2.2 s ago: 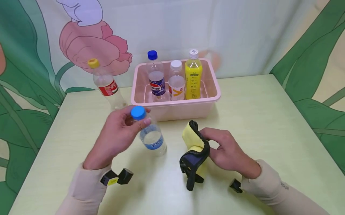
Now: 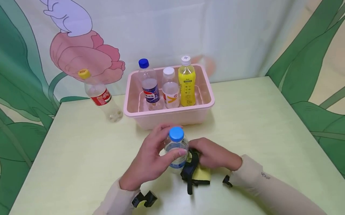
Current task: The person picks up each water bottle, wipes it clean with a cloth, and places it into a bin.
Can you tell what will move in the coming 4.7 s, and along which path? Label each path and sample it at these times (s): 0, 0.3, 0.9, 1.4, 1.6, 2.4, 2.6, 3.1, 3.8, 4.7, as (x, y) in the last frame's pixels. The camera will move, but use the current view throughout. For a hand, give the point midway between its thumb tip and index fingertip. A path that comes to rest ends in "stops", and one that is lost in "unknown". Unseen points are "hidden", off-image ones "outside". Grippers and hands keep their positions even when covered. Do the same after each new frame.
clear water bottle with light blue cap: (177, 152) (171, 152) (169, 127) (172, 74) (177, 71) (189, 91) (188, 92) (185, 93) (185, 90) (185, 90)
Coca-Cola bottle with yellow cap: (101, 97) (101, 97) (101, 97) (101, 97) (101, 97) (101, 97) (101, 97) (101, 97) (101, 97) (108, 116)
yellow cloth with black trim: (195, 170) (189, 154) (196, 175) (196, 171) (197, 171) (197, 173) (197, 173) (196, 173) (194, 171) (193, 159)
left hand: (178, 136) (173, 136) (165, 109) (169, 57) (175, 53) (188, 82) (188, 83) (185, 80) (101, 57) (107, 94)
right hand: (186, 149) (183, 139) (188, 156) (195, 153) (196, 153) (195, 155) (195, 155) (195, 156) (189, 155) (189, 145)

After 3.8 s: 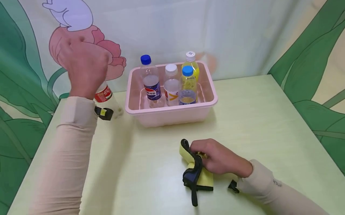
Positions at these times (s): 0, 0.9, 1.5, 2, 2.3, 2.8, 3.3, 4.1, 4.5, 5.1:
Coca-Cola bottle with yellow cap: (104, 94) (108, 115) (164, 140) (177, 130) (182, 135) (185, 131) (191, 142) (176, 123) (153, 72) (165, 82)
yellow cloth with black trim: (196, 170) (195, 158) (178, 139) (189, 146) (189, 153) (196, 134) (198, 170) (202, 167) (197, 162) (195, 155)
left hand: (102, 53) (108, 91) (166, 115) (179, 116) (177, 113) (179, 114) (186, 125) (159, 98) (144, 44) (162, 66)
right hand: (191, 154) (192, 144) (179, 128) (192, 133) (192, 139) (190, 128) (190, 147) (195, 149) (194, 146) (192, 140)

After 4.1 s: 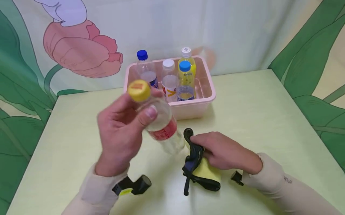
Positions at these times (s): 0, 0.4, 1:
Coca-Cola bottle with yellow cap: (161, 123) (143, 68) (161, 79)
yellow cloth with black trim: (199, 164) (194, 159) (193, 152)
left hand: (154, 96) (138, 39) (159, 62)
right hand: (193, 146) (192, 143) (190, 137)

